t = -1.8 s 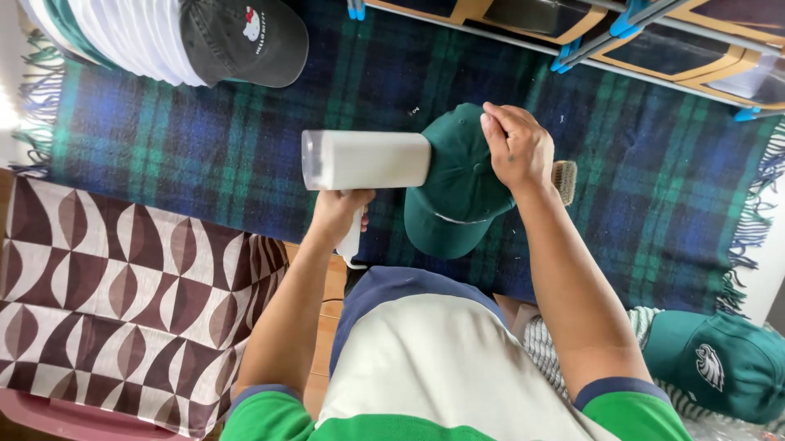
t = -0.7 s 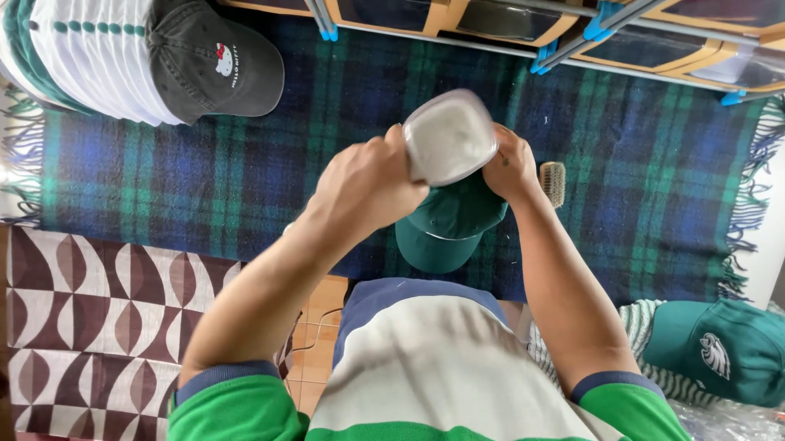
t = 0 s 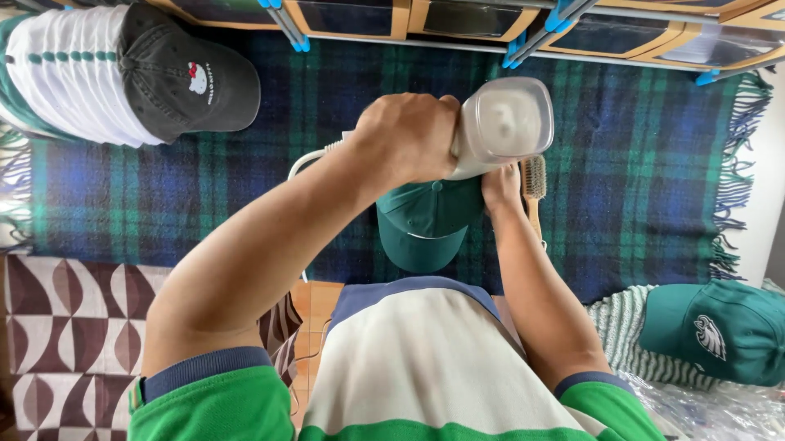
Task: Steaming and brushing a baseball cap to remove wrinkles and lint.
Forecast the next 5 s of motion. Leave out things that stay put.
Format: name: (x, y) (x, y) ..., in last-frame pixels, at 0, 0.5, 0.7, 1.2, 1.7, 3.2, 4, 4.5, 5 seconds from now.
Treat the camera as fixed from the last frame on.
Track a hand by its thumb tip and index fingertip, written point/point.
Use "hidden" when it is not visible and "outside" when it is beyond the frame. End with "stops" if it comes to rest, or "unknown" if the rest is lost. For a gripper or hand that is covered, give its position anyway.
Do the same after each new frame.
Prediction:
white handheld garment steamer: (498, 127) (519, 127) (469, 124) (406, 133) (323, 179) (350, 200) (484, 85) (527, 180) (284, 177)
left hand: (451, 159)/(442, 127) (463, 156)/(463, 133) (422, 159)/(410, 135) (395, 180)/(367, 149) (331, 205)/(332, 204) (391, 243)/(379, 229) (400, 146)/(404, 133) (458, 268)/(447, 212) (283, 220)/(273, 208)
right hand: (485, 160)/(483, 157) (490, 145)/(478, 146) (491, 144)/(475, 140) (473, 138)/(467, 129) (468, 132)/(462, 123) (386, 284)/(397, 223) (509, 113)/(504, 114) (489, 217)/(504, 194) (537, 207)/(550, 201)

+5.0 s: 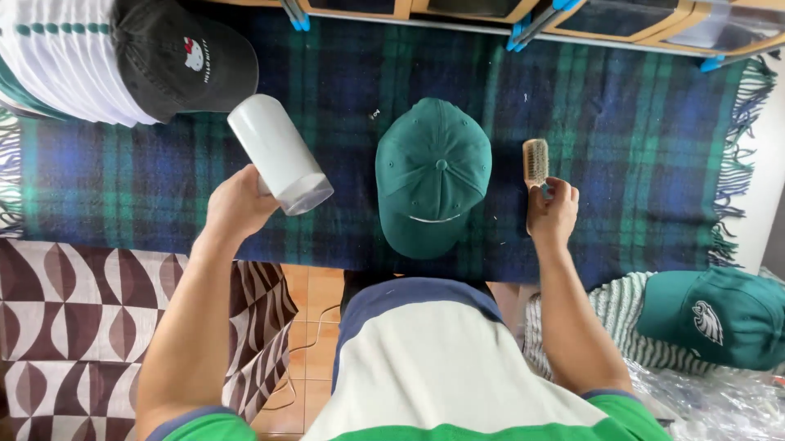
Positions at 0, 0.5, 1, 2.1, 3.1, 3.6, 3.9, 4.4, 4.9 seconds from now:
white handheld garment steamer: (278, 154) (298, 158) (294, 151) stops
wooden bristle brush: (535, 172) (549, 164) (458, 103) (495, 107) (509, 187) (487, 139) (504, 189) (486, 120) (479, 144)
left hand: (278, 201)/(266, 188) (291, 195)/(283, 181) (382, 203)/(366, 178) (377, 210)/(381, 222) (433, 96)/(432, 99) (421, 93)/(420, 98) (425, 96)/(426, 99) (421, 100)/(424, 98) (489, 205)/(479, 178)
right hand: (535, 190)/(548, 184) (543, 191)/(554, 184) (485, 121)/(487, 115) (523, 130)/(520, 116) (514, 217)/(516, 197) (504, 177)/(510, 153) (512, 216)/(508, 202) (508, 147)/(501, 138) (483, 198)/(498, 178)

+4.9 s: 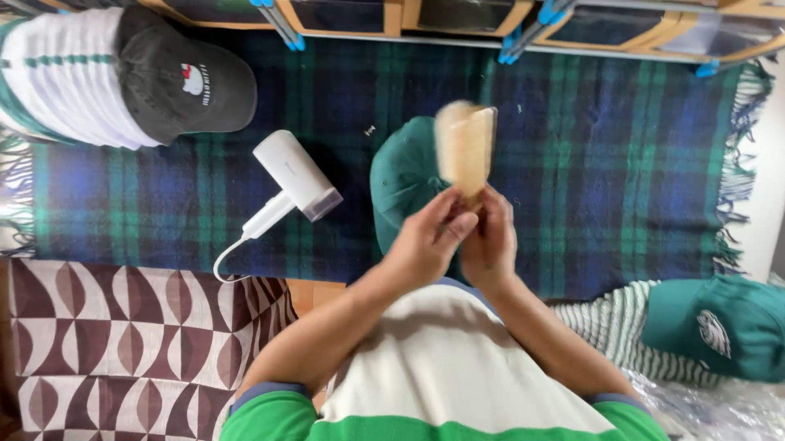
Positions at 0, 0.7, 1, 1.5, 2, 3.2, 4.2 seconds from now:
wooden bristle brush: (467, 157) (464, 141) (396, 110) (360, 150) (443, 168) (347, 195) (434, 136)
left hand: (474, 218)/(465, 191) (440, 143)/(414, 159) (383, 111)/(366, 122) (343, 155)/(336, 185) (418, 170)/(387, 191) (336, 220)/(358, 240) (412, 143)/(391, 166)
right hand: (472, 210)/(485, 191) (441, 205)/(436, 198) (443, 203)/(439, 201) (456, 159)/(457, 136) (479, 158)/(472, 142) (442, 129)/(438, 115) (471, 132)/(457, 133)

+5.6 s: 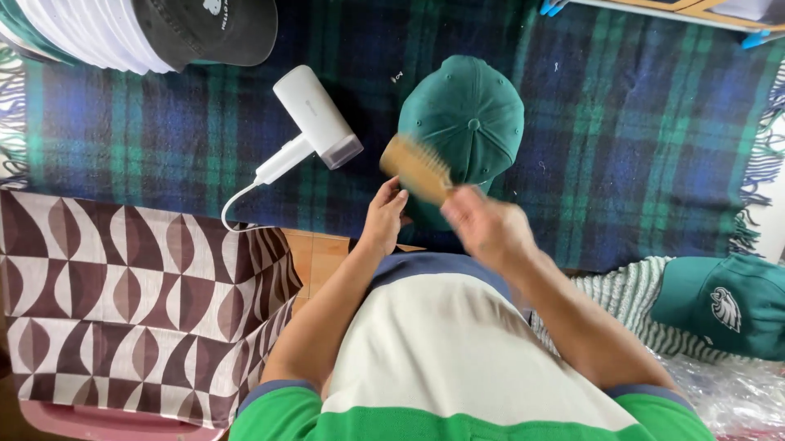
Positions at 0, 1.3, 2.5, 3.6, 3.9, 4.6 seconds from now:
wooden bristle brush: (420, 172) (440, 227) (534, 146) (499, 126) (532, 150) (511, 32)
left hand: (406, 190)/(403, 177) (399, 186)/(403, 187) (395, 156)/(383, 137) (432, 125)/(416, 89) stops
right hand: (441, 208)/(453, 209) (465, 238)/(468, 233) (547, 180)/(526, 185) (510, 164)/(513, 151) (530, 180)/(521, 174) (544, 70)/(541, 43)

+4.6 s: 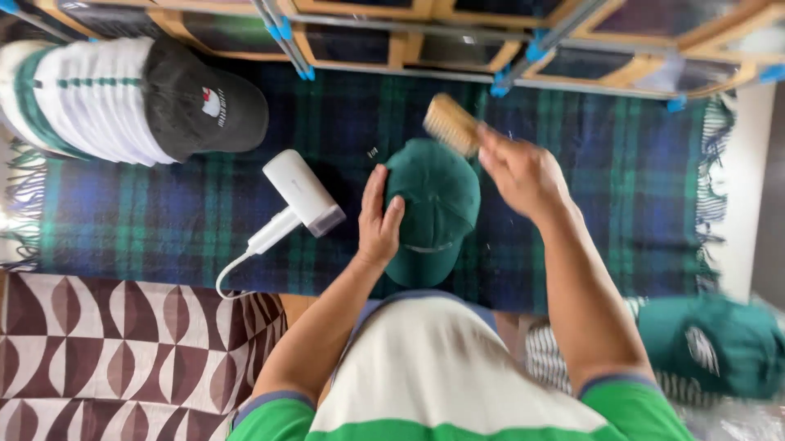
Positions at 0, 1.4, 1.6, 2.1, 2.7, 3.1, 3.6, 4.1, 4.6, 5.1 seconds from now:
wooden bristle brush: (455, 126) (495, 199) (488, 218) (500, 212) (383, 148) (427, 134) (408, 111) (366, 190) (436, 210) (353, 245)
left hand: (399, 199)/(381, 169) (386, 259)/(390, 259) (384, 259)/(388, 258) (382, 258)/(385, 259) (389, 194)/(388, 202) (419, 141)/(398, 150) (401, 123)/(383, 131) (357, 212)/(359, 226) (428, 234)/(408, 246) (359, 268)/(364, 276)
right hand: (485, 154)/(481, 133) (502, 220)/(501, 208) (485, 248)/(476, 241) (504, 240)/(507, 235) (450, 229)/(456, 203) (465, 216)/(471, 203) (468, 197)/(472, 194) (451, 160)/(448, 148) (454, 147)/(449, 143) (428, 228)/(428, 233)

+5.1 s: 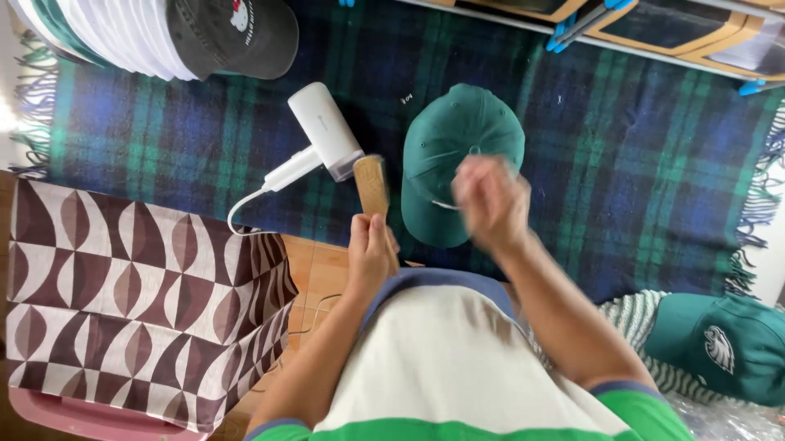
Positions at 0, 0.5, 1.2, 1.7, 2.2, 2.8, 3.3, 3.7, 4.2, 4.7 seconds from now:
wooden bristle brush: (373, 191) (423, 210) (595, 213) (544, 172) stops
green Eagles baseball cap: (457, 159) (457, 159) (457, 159) (457, 159) (463, 163) (490, 50) (505, 46) (506, 44) (496, 55) (471, 155)
left hand: (375, 217)/(380, 226) (383, 199)/(396, 190) (400, 184)/(404, 192) (399, 184)/(401, 194) (406, 141)/(406, 129) (435, 27)/(429, 30) (434, 33)/(444, 35) (426, 75)/(428, 73) (437, 82)/(436, 67) (421, 173)/(422, 165)
right hand: (461, 178)/(459, 184) (450, 239)/(451, 229) (594, 240)/(603, 242) (528, 198)/(539, 186) (530, 154)/(497, 142) (565, 28)/(524, 34) (592, 20)/(566, 15) (556, 79)/(564, 62) (532, 100)/(540, 81) (502, 193)/(499, 172)

